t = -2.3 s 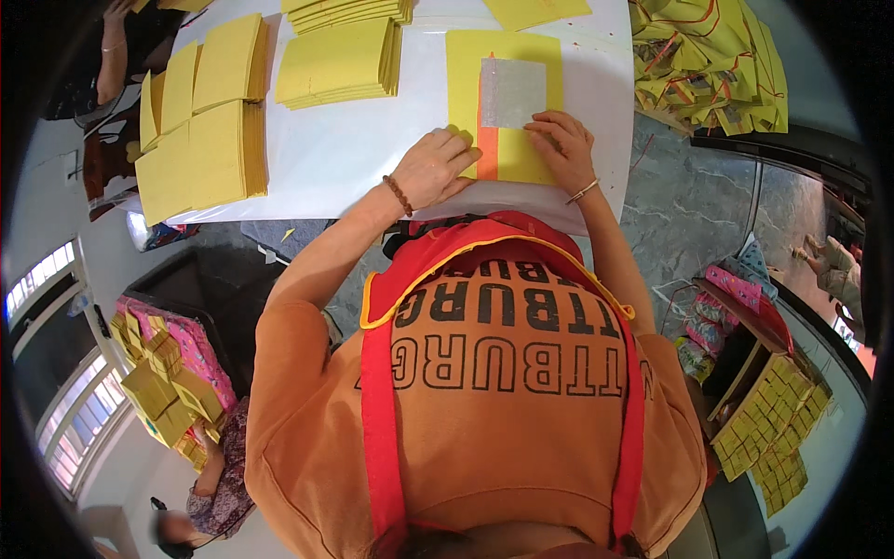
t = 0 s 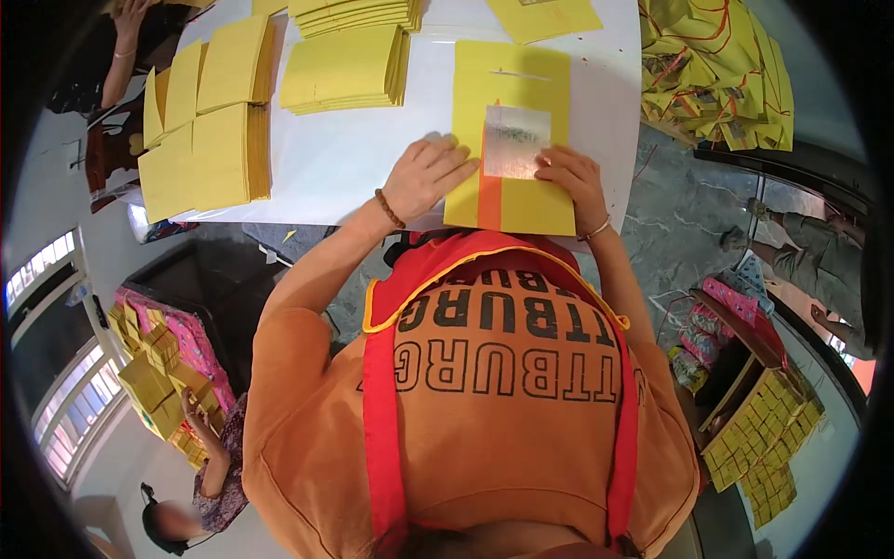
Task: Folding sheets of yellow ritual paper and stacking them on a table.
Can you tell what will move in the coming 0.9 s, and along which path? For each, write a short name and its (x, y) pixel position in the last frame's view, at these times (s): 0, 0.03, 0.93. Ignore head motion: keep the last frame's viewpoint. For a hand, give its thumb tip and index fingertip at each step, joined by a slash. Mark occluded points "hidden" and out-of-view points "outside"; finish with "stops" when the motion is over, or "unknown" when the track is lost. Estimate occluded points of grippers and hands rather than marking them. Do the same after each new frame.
left hand: (450, 177)/(475, 161) (450, 180)/(474, 163) (465, 126)/(451, 132)
right hand: (545, 187)/(542, 172) (545, 190)/(541, 174) (546, 140)/(560, 123)

